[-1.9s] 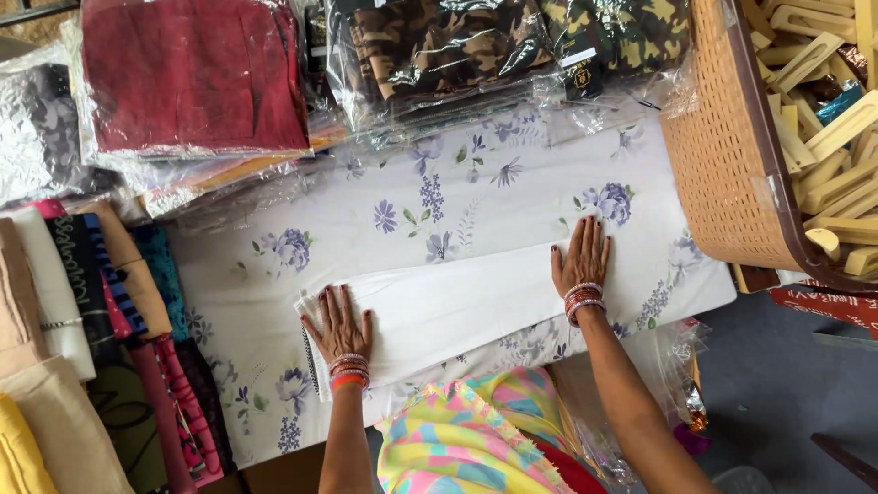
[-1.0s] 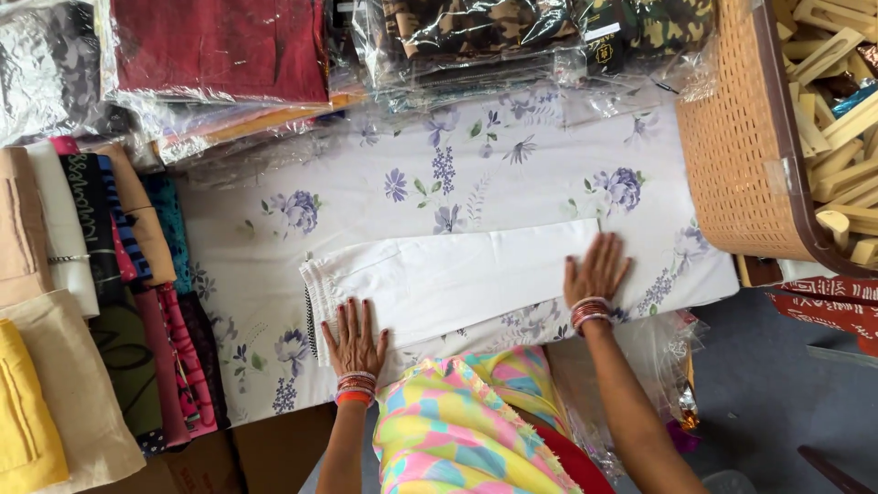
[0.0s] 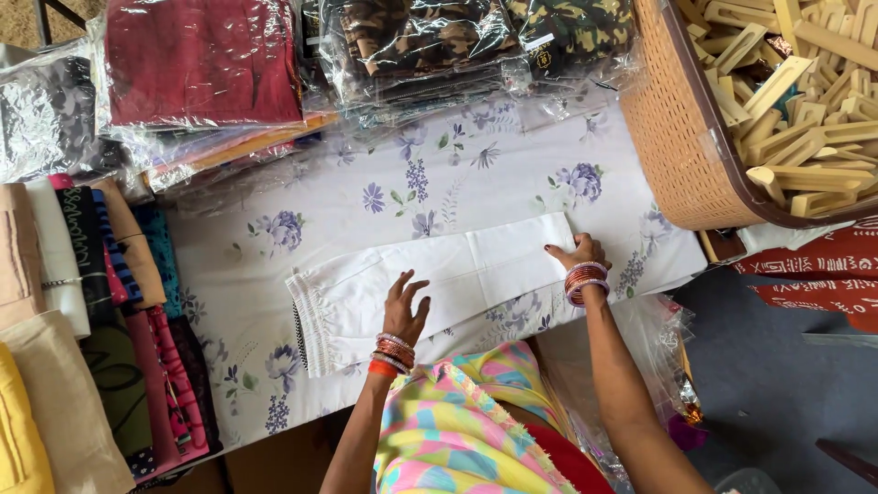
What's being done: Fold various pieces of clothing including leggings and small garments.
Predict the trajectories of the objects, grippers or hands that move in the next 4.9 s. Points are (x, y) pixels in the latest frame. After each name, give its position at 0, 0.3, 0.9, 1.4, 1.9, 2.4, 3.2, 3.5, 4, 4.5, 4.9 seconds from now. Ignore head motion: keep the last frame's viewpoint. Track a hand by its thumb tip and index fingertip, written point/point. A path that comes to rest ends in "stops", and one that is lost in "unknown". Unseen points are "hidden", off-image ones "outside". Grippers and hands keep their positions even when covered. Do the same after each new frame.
white leggings: (432, 285) (434, 282) (429, 285) (383, 293) (388, 296) (389, 296) (387, 302) (387, 302) (388, 299) (436, 283) (434, 282)
left hand: (425, 300)/(424, 283) (429, 299)/(429, 285) (426, 297)/(424, 284) (420, 254)/(433, 253) (411, 281)/(409, 273) (393, 286)/(385, 278) (433, 303)/(409, 270) (420, 290)/(391, 264) (422, 290)/(394, 263) (456, 297)/(440, 265) (457, 292)/(444, 256)
right hand: (546, 250)/(577, 239) (549, 250)/(579, 231) (543, 250)/(559, 243) (449, 287)/(461, 252) (490, 271)/(487, 261) (488, 274)/(486, 261) (436, 283)/(435, 249) (447, 262)/(456, 226) (462, 271)/(476, 258) (514, 252)/(526, 228) (472, 260)/(473, 226)

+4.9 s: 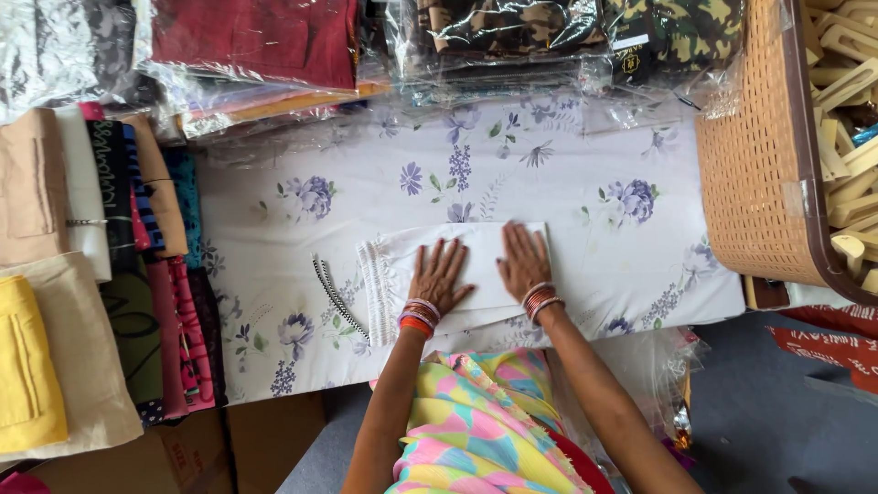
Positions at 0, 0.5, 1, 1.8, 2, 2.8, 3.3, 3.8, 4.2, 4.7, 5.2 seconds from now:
white leggings: (456, 277) (456, 277) (454, 277) (421, 275) (414, 272) (405, 279) stops
left hand: (477, 290)/(470, 250) (472, 285)/(457, 244) (458, 278)/(459, 263) (433, 275)/(450, 273) (420, 286)/(436, 280) (390, 311)/(389, 304) (396, 265)/(380, 236) (387, 260)/(371, 232) (384, 257)/(368, 228) (406, 275)/(382, 249) (406, 274)/(382, 248)
right hand: (497, 260)/(506, 225) (528, 242)/(560, 212) (533, 267)/(561, 247) (438, 283)/(438, 267) (409, 278)/(414, 266) (446, 263)/(446, 233) (420, 268)/(432, 229) (417, 271)/(429, 230) (452, 351)/(427, 331) (422, 268)/(423, 226) (426, 256)/(436, 214)

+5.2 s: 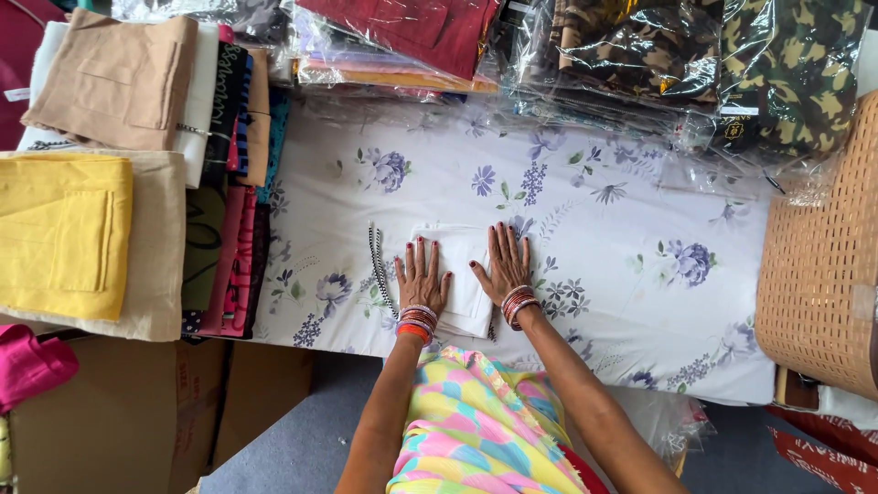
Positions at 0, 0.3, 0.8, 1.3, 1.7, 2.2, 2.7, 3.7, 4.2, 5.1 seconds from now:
white leggings: (453, 277) (452, 263) (470, 279) (476, 306) (346, 288) (86, 162) (150, 152) (75, 156) stops
blue camouflage leggings: hidden hidden outside outside outside outside outside outside (117, 433) outside
left hand: (447, 273)/(432, 242) (415, 275)/(399, 256) (432, 265)/(427, 273) (443, 282)/(450, 297) (362, 281)/(368, 264) (238, 181)/(211, 161) (259, 182)/(235, 171) (11, 458)/outside (55, 470)/(49, 481) (139, 378)/(100, 377)
right hand: (473, 262)/(495, 225) (483, 296)/(498, 260) (493, 306)/(508, 270) (526, 298)/(526, 257) (454, 259)/(443, 207) (218, 100)/(165, 64) (238, 127)/(221, 104) unknown

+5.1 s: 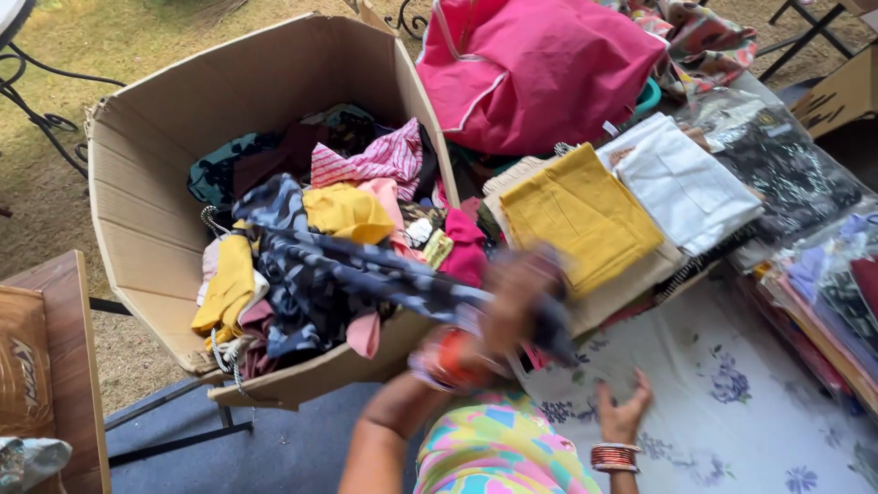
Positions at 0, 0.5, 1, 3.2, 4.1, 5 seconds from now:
blue camouflage leggings: (350, 274) (359, 296) (391, 311) outside (604, 463) (591, 490)
left hand: (545, 307)/(552, 289) outside (349, 362)/(333, 345) outside outside/(668, 472) outside/(691, 491)
right hand: (598, 386)/(632, 371) (514, 433)/(508, 426) outside unknown

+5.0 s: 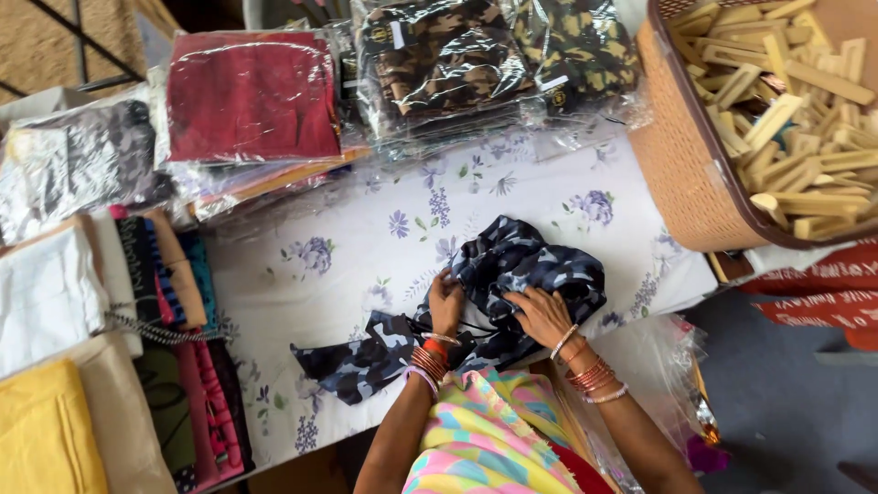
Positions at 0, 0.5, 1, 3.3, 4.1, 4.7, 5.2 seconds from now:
blue camouflage leggings: (494, 295) (483, 292) (494, 353) (364, 171) (400, 289) (421, 334) (424, 332)
left hand: (463, 294)/(455, 269) (441, 200)/(436, 189) (549, 306)/(568, 278) unknown
right hand: (518, 315)/(508, 295) (581, 315)/(572, 297) (550, 306)/(545, 288) (559, 365)/(562, 355) (596, 309)/(596, 298) (619, 295)/(612, 273) (613, 236)/(612, 239)

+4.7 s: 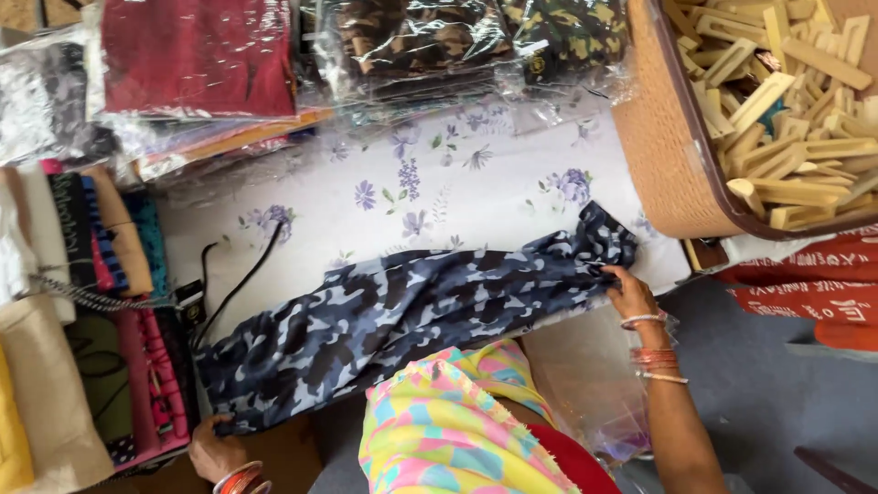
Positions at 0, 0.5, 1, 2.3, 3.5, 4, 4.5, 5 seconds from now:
blue camouflage leggings: (412, 316) (415, 314) (376, 283) (376, 261) (387, 267) (405, 261) (392, 272) (394, 268)
left hand: (225, 436)/(228, 419) (223, 386)/(218, 381) (265, 364)/(226, 367) (363, 280)/(361, 269) (261, 412)/(259, 424) (283, 396)/(249, 396) (283, 396)/(247, 399) (361, 321)/(331, 307)
right hand: (615, 289)/(610, 266) (614, 229)/(613, 231) (613, 231)/(624, 208) (629, 251)/(642, 252) (630, 218)/(637, 209) (649, 268)/(677, 272) (657, 273)/(679, 266) (542, 279)/(550, 253)

